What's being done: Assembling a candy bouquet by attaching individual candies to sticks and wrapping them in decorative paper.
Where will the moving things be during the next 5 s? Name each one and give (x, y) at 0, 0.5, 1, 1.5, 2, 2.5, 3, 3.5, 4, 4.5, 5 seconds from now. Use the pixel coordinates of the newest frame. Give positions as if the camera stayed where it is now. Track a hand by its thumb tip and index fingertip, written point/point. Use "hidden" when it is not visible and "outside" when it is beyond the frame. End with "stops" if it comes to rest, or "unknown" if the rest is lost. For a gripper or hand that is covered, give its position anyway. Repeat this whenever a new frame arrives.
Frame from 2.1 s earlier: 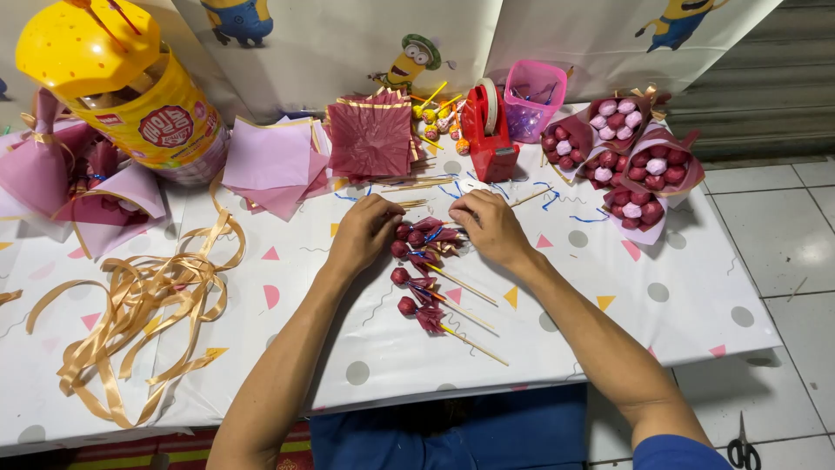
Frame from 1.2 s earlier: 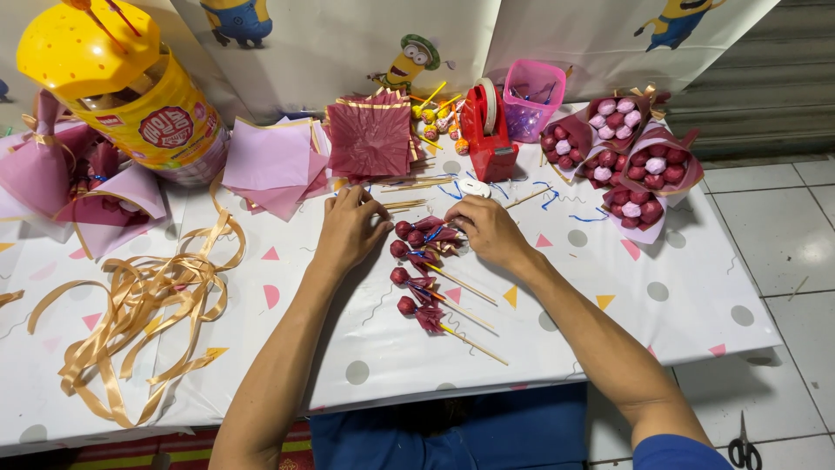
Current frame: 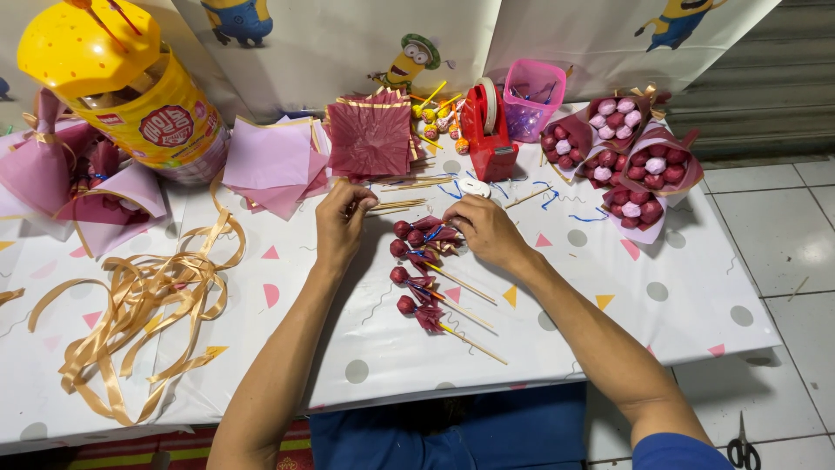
left hand: (376, 195)/(374, 197) (377, 194)/(375, 189) (352, 188)/(350, 219) (369, 204)/(364, 226) (374, 197)/(374, 221) (377, 198)/(380, 209) (391, 205)/(390, 204) (387, 203)/(386, 202) (383, 221)/(382, 213) (381, 210)/(375, 211) (416, 227)/(413, 212)
right hand: (455, 221)/(446, 221) (454, 219)/(445, 220) (454, 220)/(445, 221) (450, 213)/(446, 221) (453, 209)/(452, 218) (456, 211)/(451, 215) (450, 215)/(452, 219) (455, 211)/(454, 218) (455, 210)/(453, 216) (453, 215)/(449, 213) (437, 223)/(437, 218)

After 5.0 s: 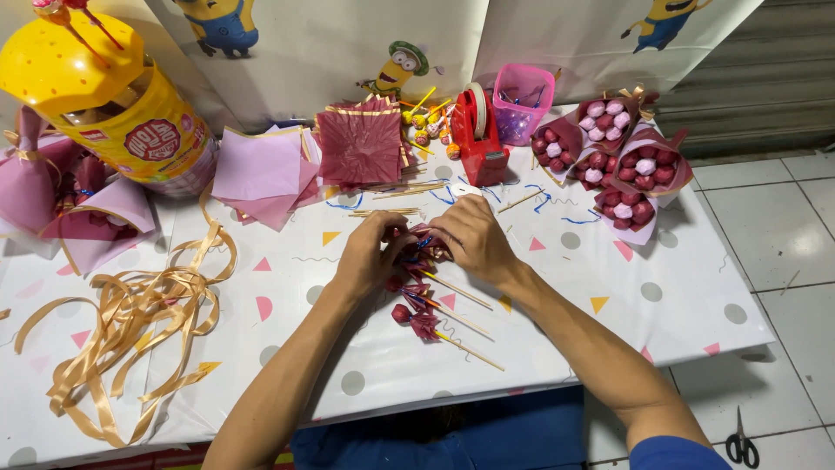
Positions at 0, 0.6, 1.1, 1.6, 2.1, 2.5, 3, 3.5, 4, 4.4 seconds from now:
orange lollipop: (453, 151) (453, 151) (453, 151) (453, 151) (453, 151) (453, 151) (445, 145) (438, 140) (462, 186) (455, 200)
left hand: (409, 235)/(405, 220) (381, 212)/(376, 191) (388, 224)/(394, 214) (397, 236)/(405, 215) (373, 223)/(382, 203) (364, 208)/(366, 196) (365, 199)/(366, 182) (338, 189)/(347, 178) (343, 166)/(346, 162) (330, 166)/(340, 165)
right hand: (429, 231)/(429, 226) (453, 207)/(452, 209) (463, 207)/(456, 206) (460, 212)/(452, 213) (456, 214)/(448, 217) (454, 214)/(452, 214) (449, 184)/(439, 165) (441, 167)/(436, 156) (464, 206)/(456, 201) (457, 207)/(452, 196)

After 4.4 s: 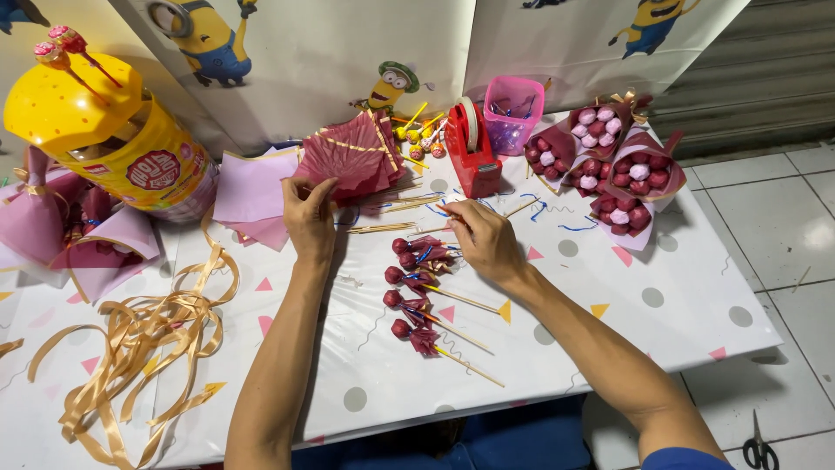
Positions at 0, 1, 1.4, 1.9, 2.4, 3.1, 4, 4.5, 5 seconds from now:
maroon wrapping paper sheet: (338, 163) (431, 247) (413, 248) (396, 230) (359, 215) (373, 220) (375, 220) (392, 221) (392, 218)
orange lollipop: (447, 211) (422, 235) (410, 246) (408, 235) (379, 226) (384, 227) (382, 226) (389, 226) (398, 225)
left hand: (325, 184)/(334, 183) (409, 258)/(409, 214) (390, 237)/(416, 227) (382, 233)/(365, 206) (341, 219)/(332, 200) (350, 228)/(351, 208) (356, 215)/(368, 196) (370, 220)/(372, 199) (379, 243)/(376, 219)
right hand: (450, 219)/(444, 208) (435, 265)/(437, 269) (422, 244)/(430, 250) (425, 245)/(428, 234) (450, 229)/(441, 233) (446, 228)/(443, 229) (434, 232)/(434, 217) (412, 245)/(414, 242) (416, 243)/(424, 242)

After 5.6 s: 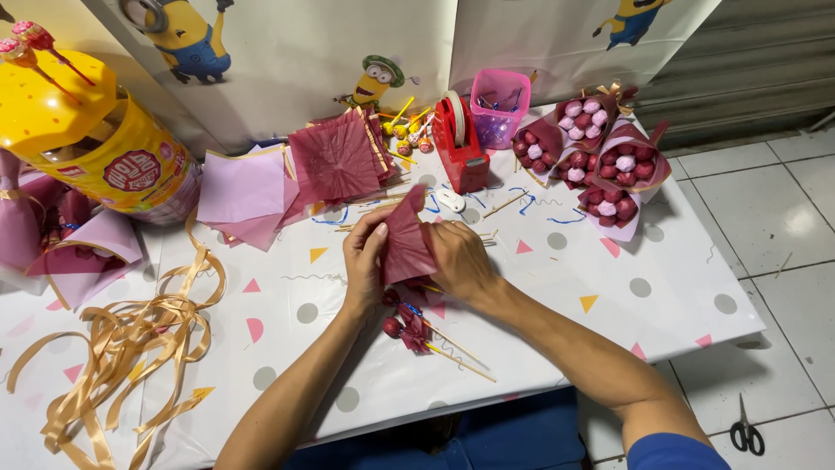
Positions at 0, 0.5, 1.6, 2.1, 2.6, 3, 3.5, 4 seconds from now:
left hand: (383, 224)/(393, 210) (392, 197)/(413, 204) (388, 206)/(397, 193) (418, 218)/(424, 211) (437, 236)/(430, 254) (442, 229)/(436, 249) (436, 231)/(431, 251) (426, 217)/(409, 221)
right hand: (415, 246)/(427, 247) (420, 237)/(427, 252) (416, 249)/(433, 261) (421, 247)/(427, 259) (428, 249)/(435, 270) (413, 242)/(430, 265) (413, 247)/(426, 269) (444, 221)/(438, 217)

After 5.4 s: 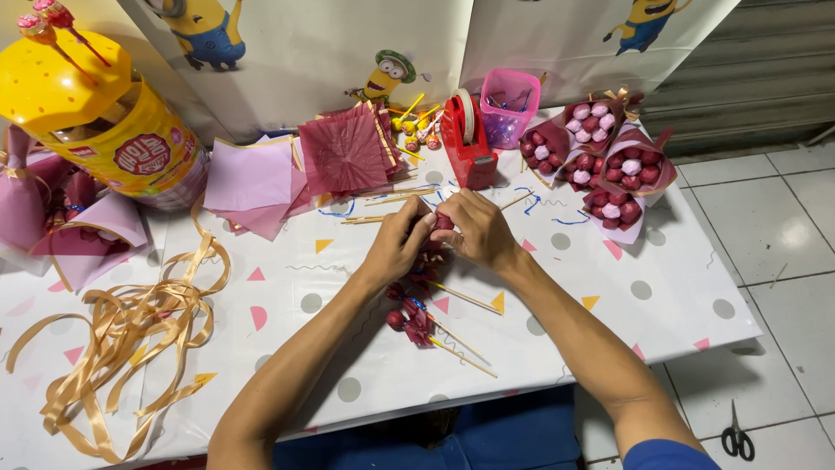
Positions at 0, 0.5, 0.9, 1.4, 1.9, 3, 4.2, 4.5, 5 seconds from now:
maroon wrapping paper sheet: (440, 226) (440, 232) (449, 219) (445, 226) hidden (357, 191) (330, 184) (339, 186) (346, 189)
orange lollipop: (441, 223) (445, 220) (449, 217) hidden hidden (357, 188) (330, 181) (339, 183) (346, 186)
blue twist tie: hidden hidden hidden hidden hidden hidden (503, 71) (504, 76) (527, 55)
left hand: (431, 215)/(431, 222) (441, 236)/(435, 234) (435, 221)/(433, 227) (442, 235)/(437, 239) (443, 237)/(437, 241) (344, 190)/(353, 201) (322, 191)/(334, 199) (330, 191)/(342, 197) (337, 191)/(347, 198)
right hand: (431, 238)/(437, 213) (443, 208)/(454, 226) (439, 229)/(444, 219) (448, 197)/(455, 232) (451, 201)/(460, 227) (509, 80)/(511, 93) (506, 85)/(494, 82) (505, 90)/(505, 77) (527, 50)/(525, 58)

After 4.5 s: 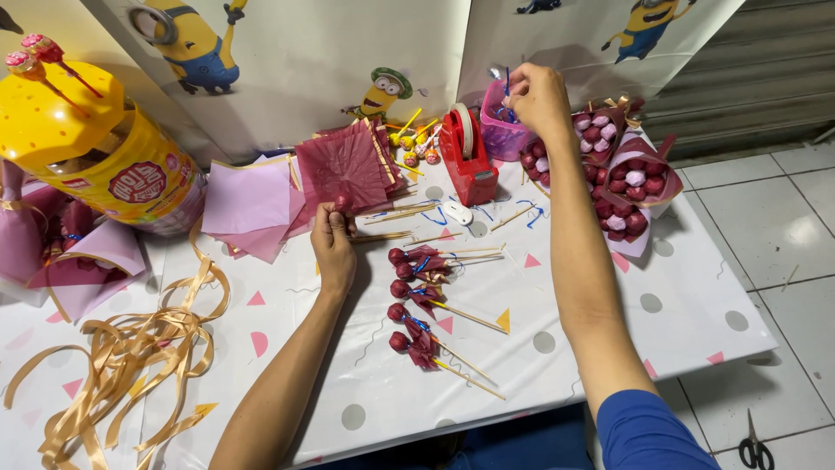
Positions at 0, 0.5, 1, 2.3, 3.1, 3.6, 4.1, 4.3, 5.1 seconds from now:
maroon wrapping paper sheet: (342, 204) (350, 206) (389, 215) (392, 204) (393, 198) (390, 231) (397, 213) (394, 209) (386, 202)
orange lollipop: (342, 201) (350, 204) (392, 214) (393, 199) (393, 193) (389, 223) (396, 201) (394, 208) (390, 198)
blue twist tie: (506, 86) (530, 65) (404, 201) (392, 213) (394, 207) (389, 217) (386, 214) (385, 212) (382, 206)
left hand: (334, 209)/(346, 215) (340, 209)/(350, 215) (373, 220)/(380, 218) (376, 215)/(384, 206) (390, 211)/(392, 195) (379, 216)/(389, 230) (384, 194)/(402, 191) (403, 210)/(404, 193) (386, 209)/(381, 194)
right hand: (508, 100)/(508, 87) (530, 60)/(528, 68) (401, 200)/(398, 199) (393, 190)/(392, 213) (396, 201)/(406, 219) (399, 223)/(400, 233) (398, 218)/(409, 220) (404, 209)/(417, 220) (404, 203)/(398, 178)

